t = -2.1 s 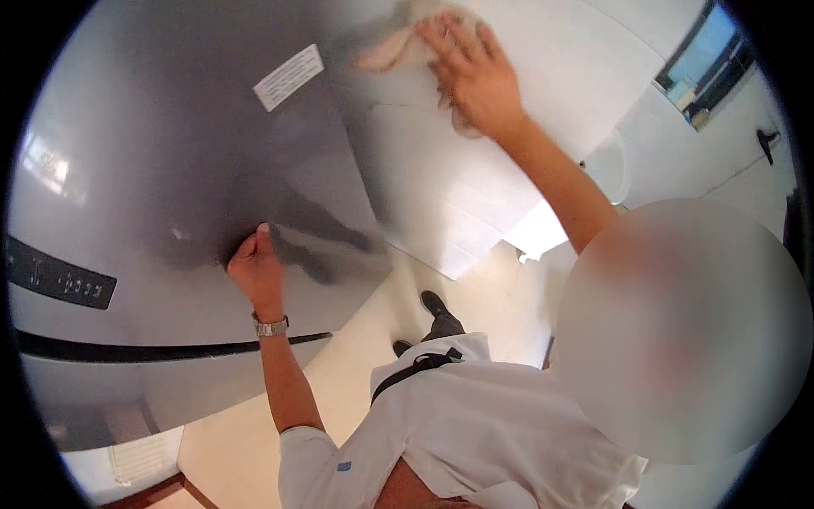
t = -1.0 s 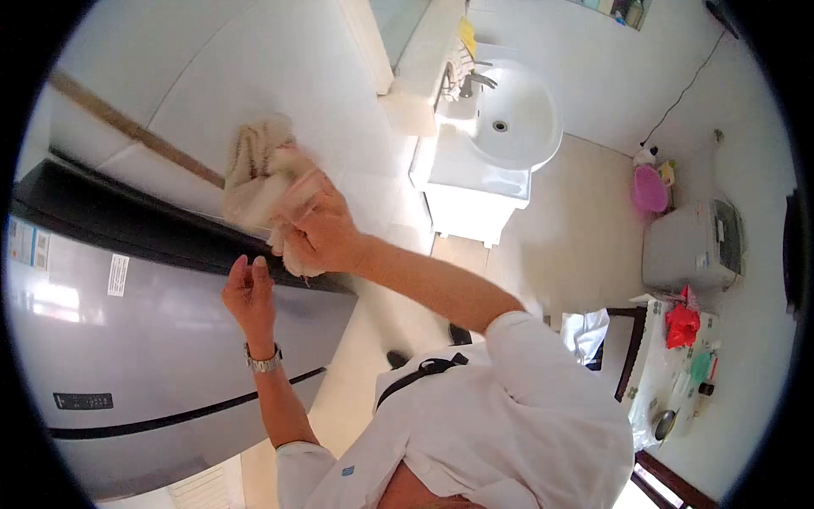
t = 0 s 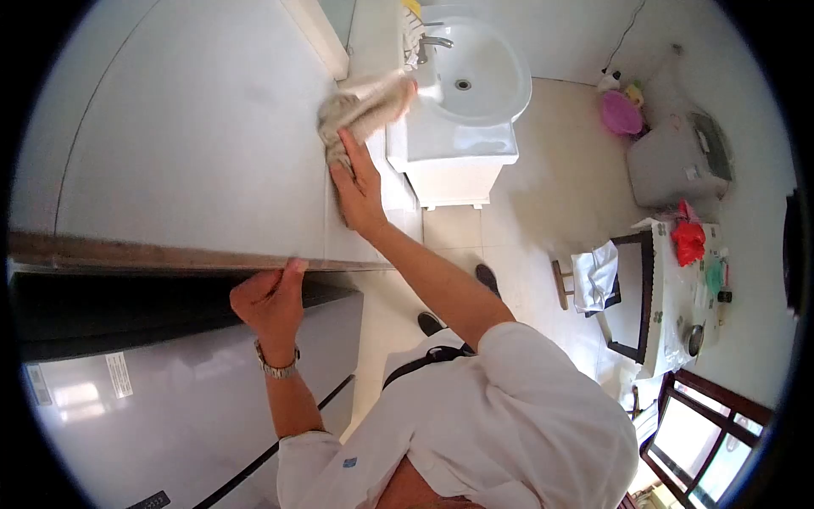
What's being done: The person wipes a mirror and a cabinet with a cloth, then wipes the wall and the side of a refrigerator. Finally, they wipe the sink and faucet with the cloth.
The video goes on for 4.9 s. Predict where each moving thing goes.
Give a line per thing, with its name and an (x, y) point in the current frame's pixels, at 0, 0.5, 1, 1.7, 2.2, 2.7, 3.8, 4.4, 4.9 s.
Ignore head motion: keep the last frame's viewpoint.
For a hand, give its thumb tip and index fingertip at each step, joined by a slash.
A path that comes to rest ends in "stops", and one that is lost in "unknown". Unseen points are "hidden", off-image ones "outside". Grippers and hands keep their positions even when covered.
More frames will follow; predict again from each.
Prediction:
beige cleaning cloth: (356, 117) (394, 177) (384, 135) (396, 135) hidden hidden (408, 109) (430, 124) (418, 95)
left hand: (297, 254)/(283, 290) (283, 268)/(286, 297) (277, 281)/(276, 290) (281, 293)/(259, 284) (272, 316)/(281, 318) (271, 312)/(274, 303) (273, 317)/(281, 312) (276, 315)/(282, 308) (275, 316)/(273, 305)
right hand: (338, 164)/(343, 128) (392, 184)/(386, 167) (388, 160)/(376, 121) (385, 94)/(374, 92) (384, 54)/(368, 54) (391, 55)/(377, 55) (412, 61)/(381, 68) (430, 155)/(420, 151) (419, 102)/(414, 99)

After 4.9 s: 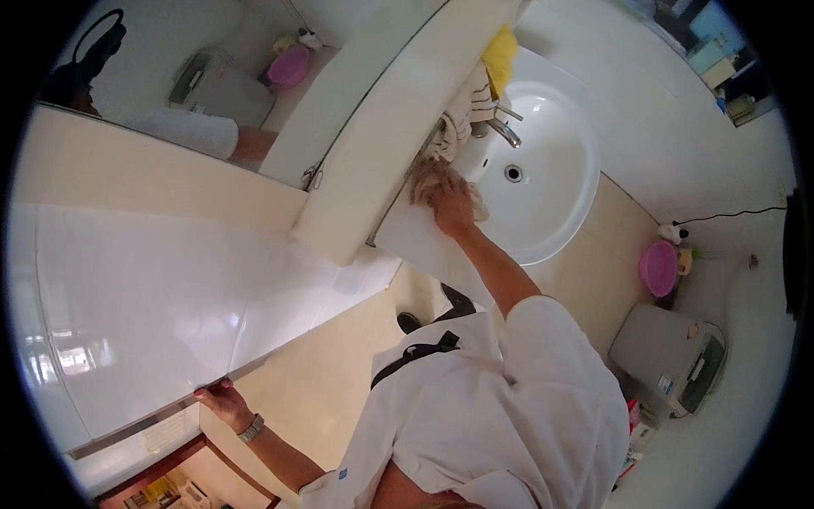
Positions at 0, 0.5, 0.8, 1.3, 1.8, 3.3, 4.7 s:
beige cleaning cloth: (440, 186) (443, 190) (445, 193) (439, 204) (504, 273) (471, 271) (582, 156)
left hand: (195, 393)/(198, 374) (196, 396)/(197, 374) (196, 395)/(198, 372) (194, 394)/(198, 373) (195, 392)/(201, 375) (192, 386)/(210, 386) (468, 378)/(469, 383)
right hand: (434, 196)/(434, 186) (440, 151)/(445, 132) (420, 223)/(414, 210) (418, 232)/(413, 223) (492, 292)/(488, 285) (470, 296)/(453, 281) (587, 175)/(581, 166)

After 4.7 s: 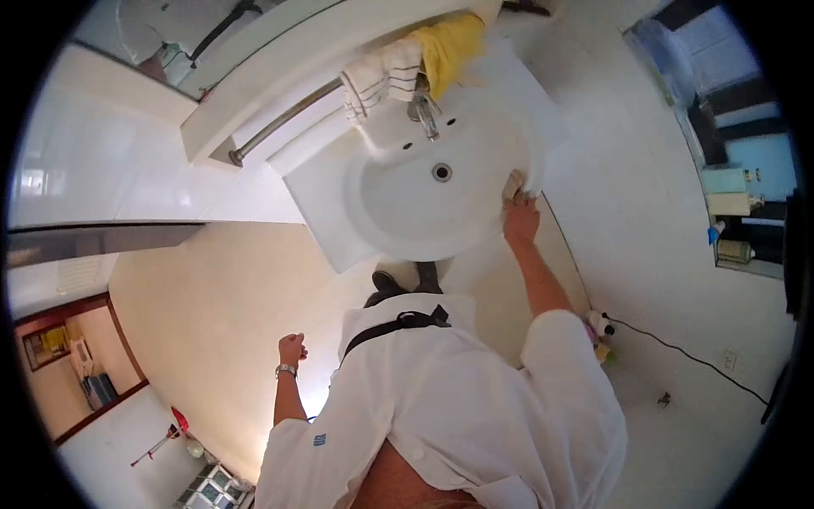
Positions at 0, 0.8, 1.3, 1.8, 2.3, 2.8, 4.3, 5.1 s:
beige cleaning cloth: (514, 188) (396, 212) (495, 137) (421, 203) (468, 154) (452, 113) (488, 177) (491, 170)
white striped towel: (382, 76) (382, 76) (382, 76) (382, 76) (382, 76) (382, 76) (382, 76) (331, 104)
left hand: (302, 331)/(303, 336) (323, 351)/(327, 355) (378, 323)/(384, 329) (400, 356)/(405, 360) (402, 361)/(407, 366) (397, 339)/(402, 343) (376, 143)/(354, 149) (289, 105)/(300, 116)
right hand: (508, 208)/(508, 197) (410, 231)/(402, 215) (512, 152)/(505, 141) (419, 222)/(414, 217) (467, 140)/(461, 130) (441, 121)/(428, 108) (488, 161)/(478, 151) (501, 164)/(504, 164)

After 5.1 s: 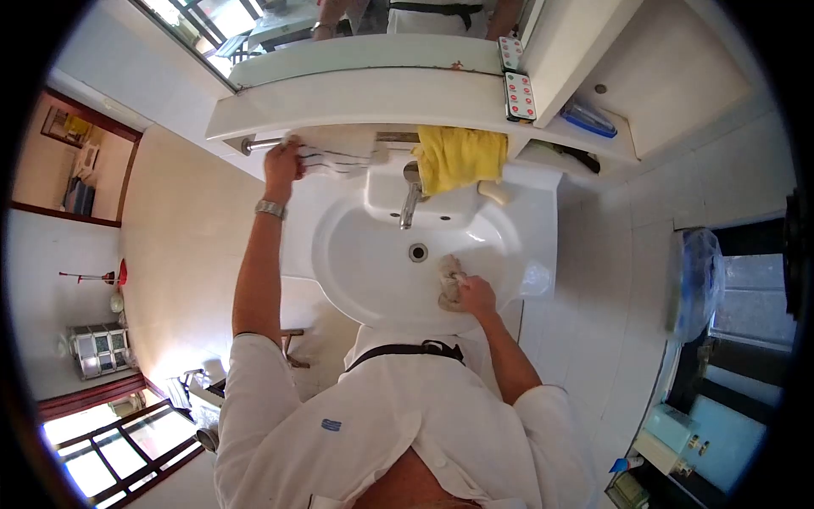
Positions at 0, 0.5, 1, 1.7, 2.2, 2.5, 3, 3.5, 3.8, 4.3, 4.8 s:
beige cleaning cloth: (450, 281) (460, 281) (468, 286) (467, 146) (446, 163) (456, 213) (401, 182) (414, 182) (419, 176) (416, 178) (414, 182)
white striped towel: (333, 150) (278, 151) stops
yellow towel: (459, 155) (459, 155) (433, 153) (343, 155) stops
left hand: (297, 135)/(302, 148) (345, 158)/(343, 162) (402, 134)/(397, 150) (315, 154)/(293, 154) (326, 249)/(316, 247) (327, 285)/(321, 286) (330, 315)/(327, 323) (319, 343)/(319, 348) (320, 337)/(320, 343) stops
right hand: (461, 282)/(466, 283) (474, 277)/(477, 272) (484, 281)/(484, 276) (467, 153)/(477, 131) (462, 163)/(463, 147) (487, 190)/(479, 184) (403, 170)/(401, 156) (419, 155)/(419, 148) (421, 192)/(433, 163) (414, 188)/(429, 154) (417, 184)/(426, 158)

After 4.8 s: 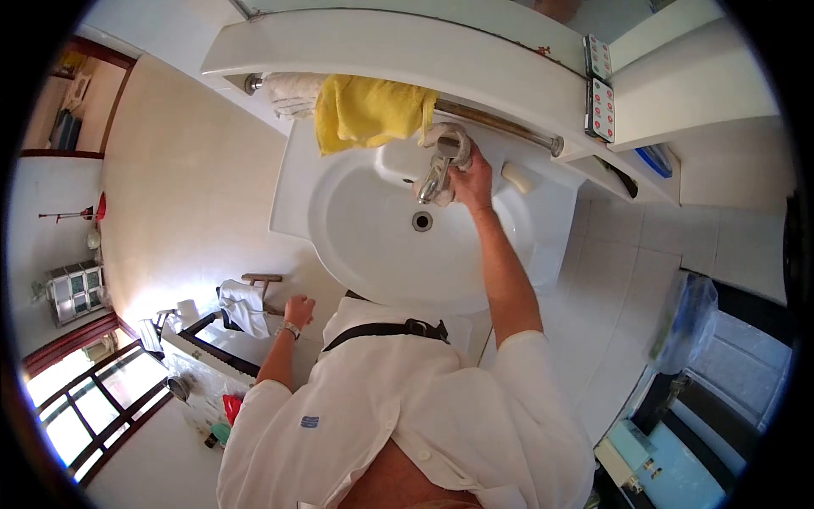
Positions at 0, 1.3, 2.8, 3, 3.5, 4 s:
beige cleaning cloth: (445, 155) (431, 163) (429, 171) (421, 187) (428, 170) (434, 167)
right hand: (447, 159)/(464, 132) (428, 155)/(451, 137) (425, 157)/(444, 133) (435, 150)/(459, 136) (428, 159)/(440, 135) (440, 169)/(437, 139)

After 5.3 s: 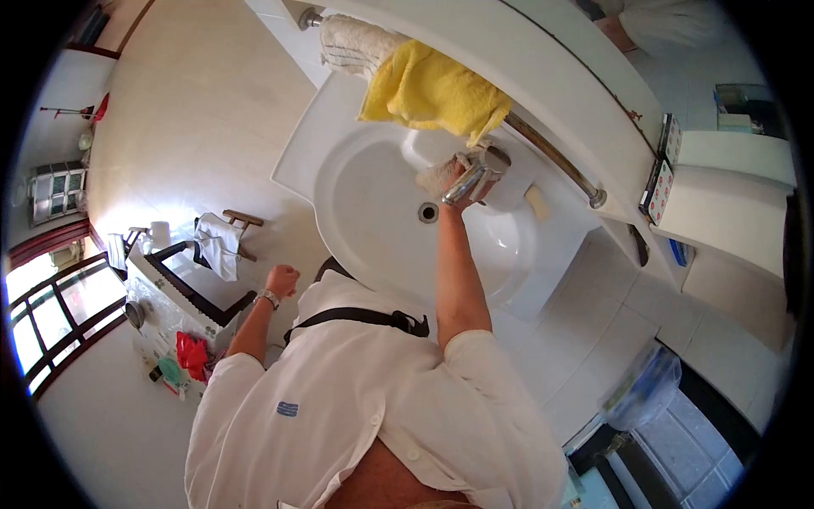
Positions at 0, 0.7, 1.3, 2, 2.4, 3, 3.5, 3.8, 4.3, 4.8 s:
beige cleaning cloth: (443, 177) (456, 177) (461, 180) (466, 187) (449, 179) (489, 186) (465, 172) (474, 171) (483, 167) (483, 166)
right hand: (462, 157)/(488, 155) (469, 159)/(485, 145) (470, 170)/(478, 148) (471, 169)/(486, 148) (461, 163)/(492, 150) (514, 179)/(516, 176) (469, 158)/(473, 140) (479, 131)/(473, 126) (507, 127)/(493, 120) (510, 123)/(495, 120)

